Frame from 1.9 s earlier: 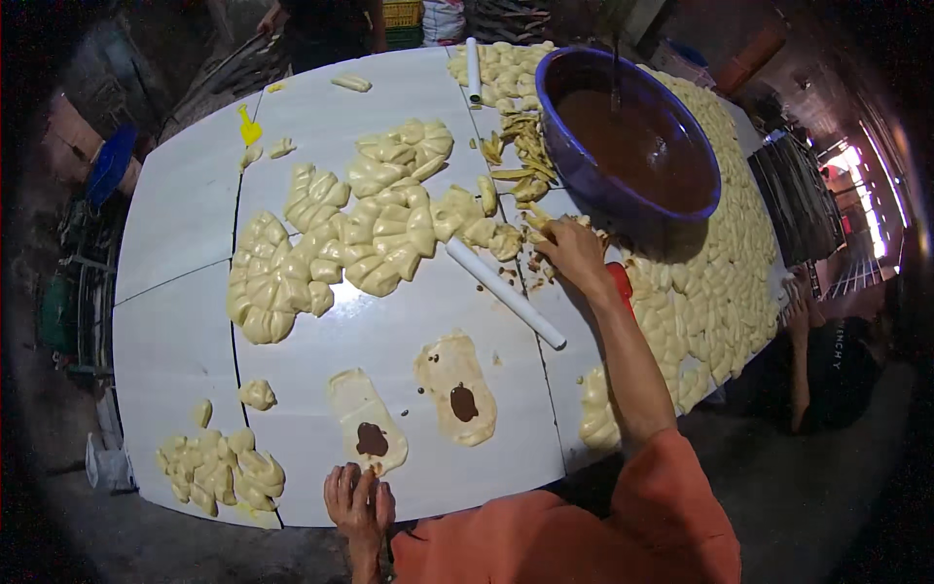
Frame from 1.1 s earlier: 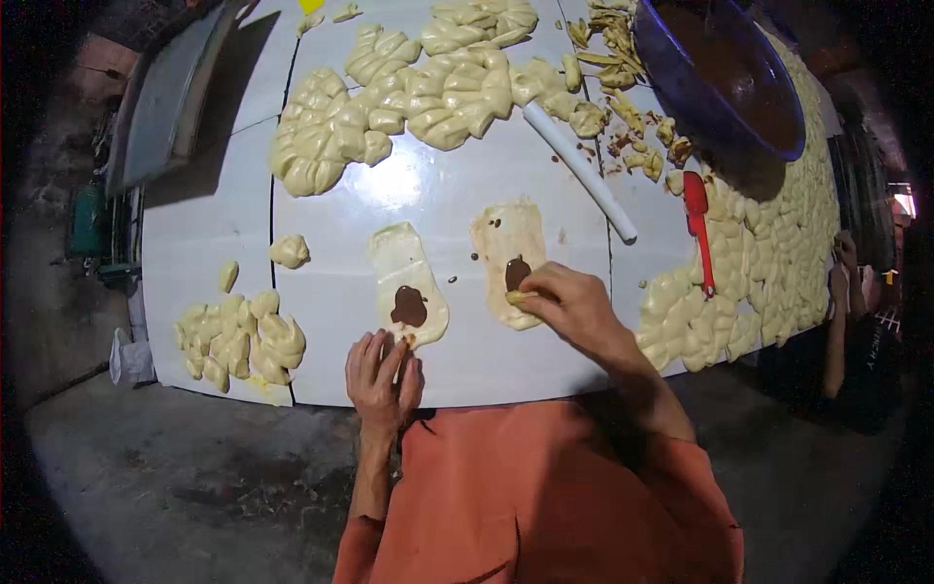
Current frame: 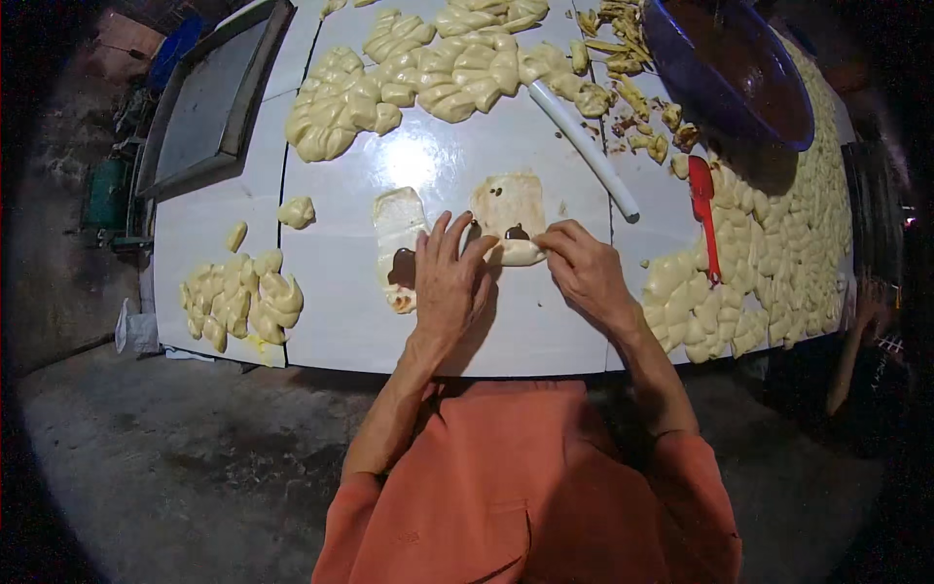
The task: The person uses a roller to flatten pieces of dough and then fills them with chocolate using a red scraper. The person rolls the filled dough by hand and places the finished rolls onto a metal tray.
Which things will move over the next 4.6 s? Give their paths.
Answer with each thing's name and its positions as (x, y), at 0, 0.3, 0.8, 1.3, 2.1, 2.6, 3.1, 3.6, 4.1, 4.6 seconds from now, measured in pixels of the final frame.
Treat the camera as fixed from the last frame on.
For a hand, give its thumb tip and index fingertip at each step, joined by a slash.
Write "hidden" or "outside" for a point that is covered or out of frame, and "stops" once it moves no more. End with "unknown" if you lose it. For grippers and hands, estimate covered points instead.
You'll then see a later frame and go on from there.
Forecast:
chocolate-filled dough piece: (511, 234) (512, 233) (511, 229) (513, 221) (513, 220) (512, 214) (511, 215) (507, 204) stops
left hand: (487, 268)/(489, 242) (510, 271)/(504, 252) (504, 252)/(493, 237) (494, 249)/(491, 224) (502, 240)/(499, 224) (507, 248)/(506, 224) (493, 233)/(493, 215) (480, 220)/(479, 201) (490, 219)/(489, 193) (495, 223)/(494, 179)
right hand: (544, 257)/(536, 241) (531, 273)/(531, 252) (531, 258)/(526, 242) (535, 236)/(533, 221) (523, 244)/(513, 222) (525, 246)/(516, 218) (534, 233)/(527, 211) (535, 223)/(529, 195) (529, 215)/(526, 189) (526, 224)/(519, 183)

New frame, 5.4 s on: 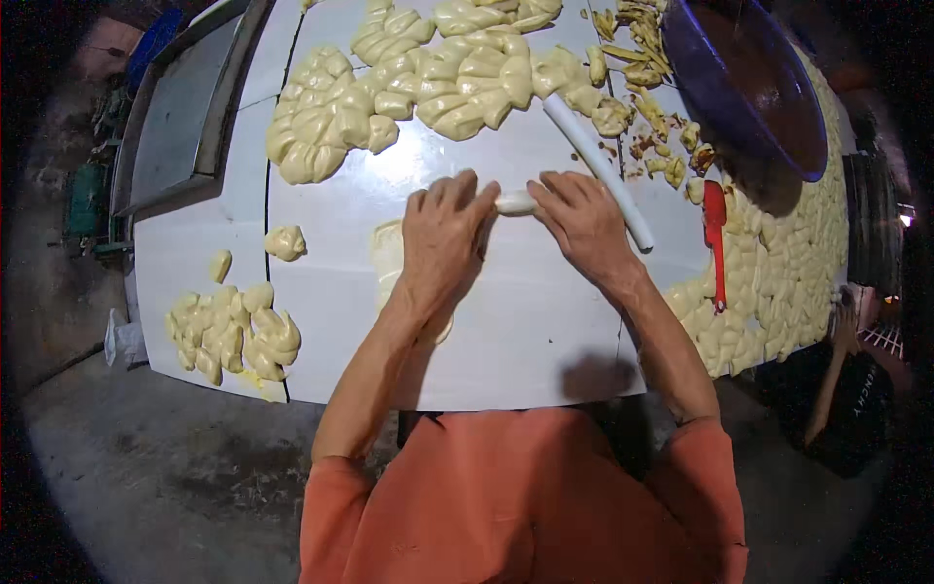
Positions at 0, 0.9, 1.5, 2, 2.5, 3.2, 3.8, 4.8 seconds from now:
chocolate-filled dough piece: (514, 203) (550, 293) stops
chocolate-filled dough piece: (387, 263) (387, 263) (387, 263) (387, 263) (387, 263) (382, 301) (383, 301) (377, 289)
banana slice: hidden hidden (601, 29) (615, 43) (594, 115) (416, 314) hidden hidden
left hand: (492, 219)/(498, 196) (514, 318)/(520, 282) (498, 362)/(501, 339) (502, 357)/(504, 338) (481, 328)/(476, 312) (407, 352)/(399, 337) (383, 317)/(382, 304) (391, 310)/(388, 290)
right hand: (539, 218)/(531, 187) (567, 300)/(560, 273) (596, 34)/(605, 29) (617, 45)/(623, 44) (599, 127)/(601, 123) (441, 322)/(436, 307) (462, 304)/(463, 289) (449, 289)/(450, 274)

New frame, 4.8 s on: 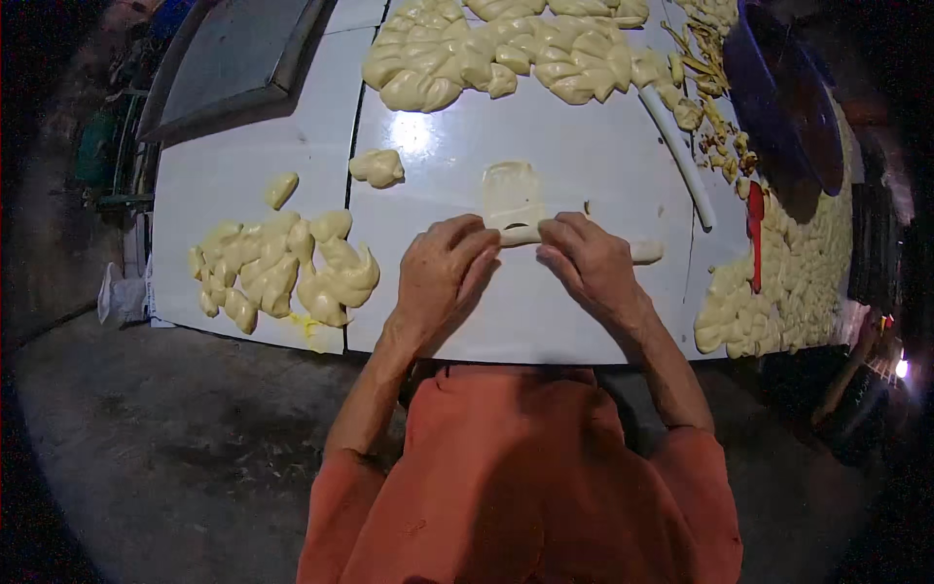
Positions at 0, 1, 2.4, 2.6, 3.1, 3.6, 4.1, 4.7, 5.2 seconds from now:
chocolate-filled dough piece: (642, 253) (642, 253) (642, 253) (642, 253) (642, 253) (642, 253) (643, 253) (629, 246) (301, 104)
chocolate-filled dough piece: (514, 216) (513, 201) (509, 178) (508, 172) (503, 167) (592, 184) (635, 239) (626, 237) (305, 96)
left hand: (489, 253)/(489, 232) (483, 217)/(478, 201) (487, 204)/(488, 182) (487, 194)/(489, 166) (483, 185)/(483, 161) (568, 199)/(561, 188) (608, 268)/(612, 229) (599, 250)/(592, 235) (280, 123)/(280, 105)
right hand: (551, 238)/(553, 224) (544, 201)/(548, 189) (539, 204)/(534, 178) (535, 194)/(529, 163) (536, 180)/(529, 157) (618, 190)/(611, 177) (652, 259)/(650, 223) (652, 247)/(648, 227) (350, 96)/(346, 77)

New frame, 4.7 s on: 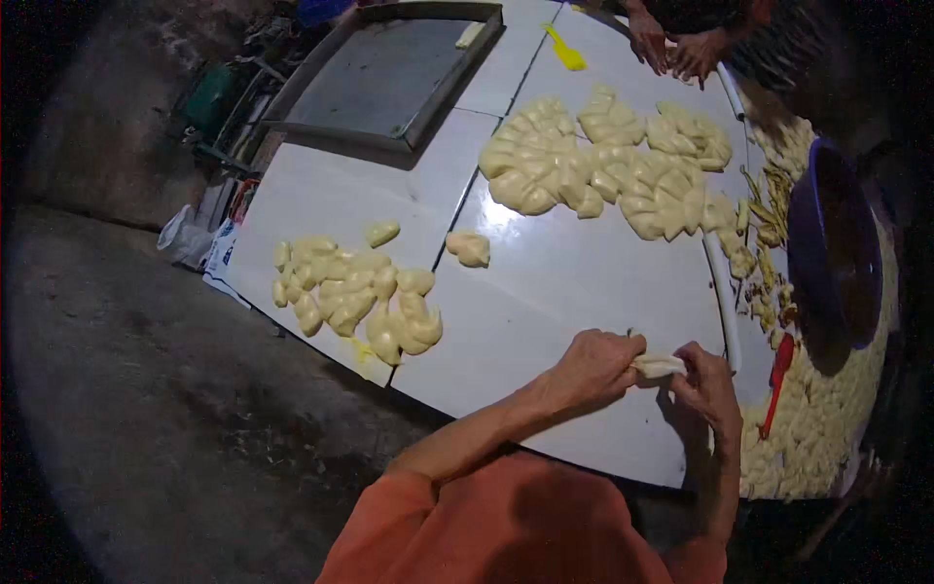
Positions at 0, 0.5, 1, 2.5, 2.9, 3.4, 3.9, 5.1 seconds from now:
chocolate-filled dough piece: (657, 371) (415, 164) (410, 108) stops
chocolate-filled dough piece: (657, 362) (434, 164) (416, 113) (399, 108) stops
left hand: (631, 368)/(630, 354) (404, 177)/(409, 161) (400, 136)/(392, 135) (315, 342)/(307, 328) (324, 328)/(320, 311) (357, 315)/(355, 294) (372, 302)/(373, 281) (632, 236)/(646, 217)
right hand: (677, 376)/(679, 358) (468, 178)/(468, 159) (440, 92)/(435, 87) (427, 397)/(425, 365) (529, 395)/(578, 355) (542, 375)/(596, 346) (636, 276)/(668, 256) (652, 324)/(649, 321)

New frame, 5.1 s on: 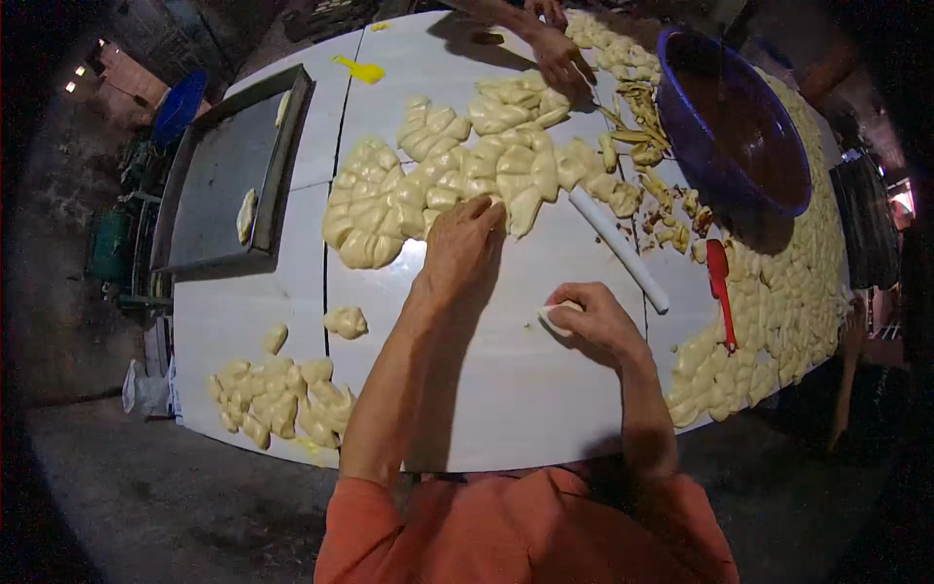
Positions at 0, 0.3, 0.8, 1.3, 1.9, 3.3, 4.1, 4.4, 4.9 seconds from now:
white pipe roller: (620, 248) (620, 248) (620, 248) (620, 248) (627, 235) (486, 361) (479, 283) (515, 278) (559, 268)
plain pale dough piece: (556, 317) (507, 375) (464, 377) (480, 380) (483, 362) (475, 344) stops
left hand: (497, 235)/(503, 208) (468, 301)/(465, 269) (500, 413)/(491, 372) (498, 404)/(479, 349) (531, 414)/(507, 362) (465, 342)/(451, 298) (454, 254)/(428, 216) (475, 327)/(456, 280) (346, 332)/(313, 281)
right hand: (551, 311)/(550, 307) (506, 369)/(505, 352) (472, 399)/(481, 343) (480, 405)/(488, 341) (634, 262)/(648, 240) (507, 365)/(504, 315) (502, 252)/(507, 212) (541, 295)/(542, 266) (360, 331)/(347, 295)

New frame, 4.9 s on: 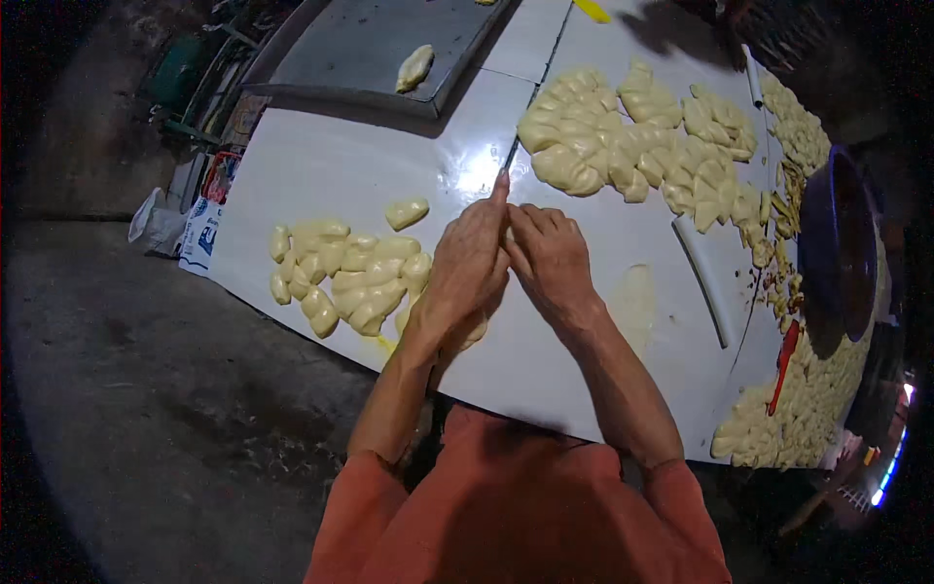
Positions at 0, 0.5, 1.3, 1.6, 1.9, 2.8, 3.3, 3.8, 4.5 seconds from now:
white pipe roller: (705, 280) (705, 280) (705, 280) (705, 280) (705, 280) (705, 278) (691, 331) (700, 309) (689, 366)
small dough lump: (523, 229) (532, 227) (676, 348) (681, 348) (682, 347) (683, 346) (686, 350) (688, 340) (692, 342)
left hand: (502, 243)/(502, 173) (525, 234)/(530, 213) (522, 240)/(533, 193) (639, 359)/(657, 327) (665, 387)/(683, 345) (656, 394)/(671, 348) (683, 301)/(681, 259) (696, 280)/(709, 233) (665, 368)/(676, 326)
right hand: (512, 249)/(517, 206) (530, 234)/(541, 217) (682, 352)/(676, 336) (678, 348)/(685, 337) (682, 375)/(697, 330) (705, 307)/(717, 285) (704, 308)/(718, 280) (703, 336)/(709, 303) (688, 380)/(699, 351)

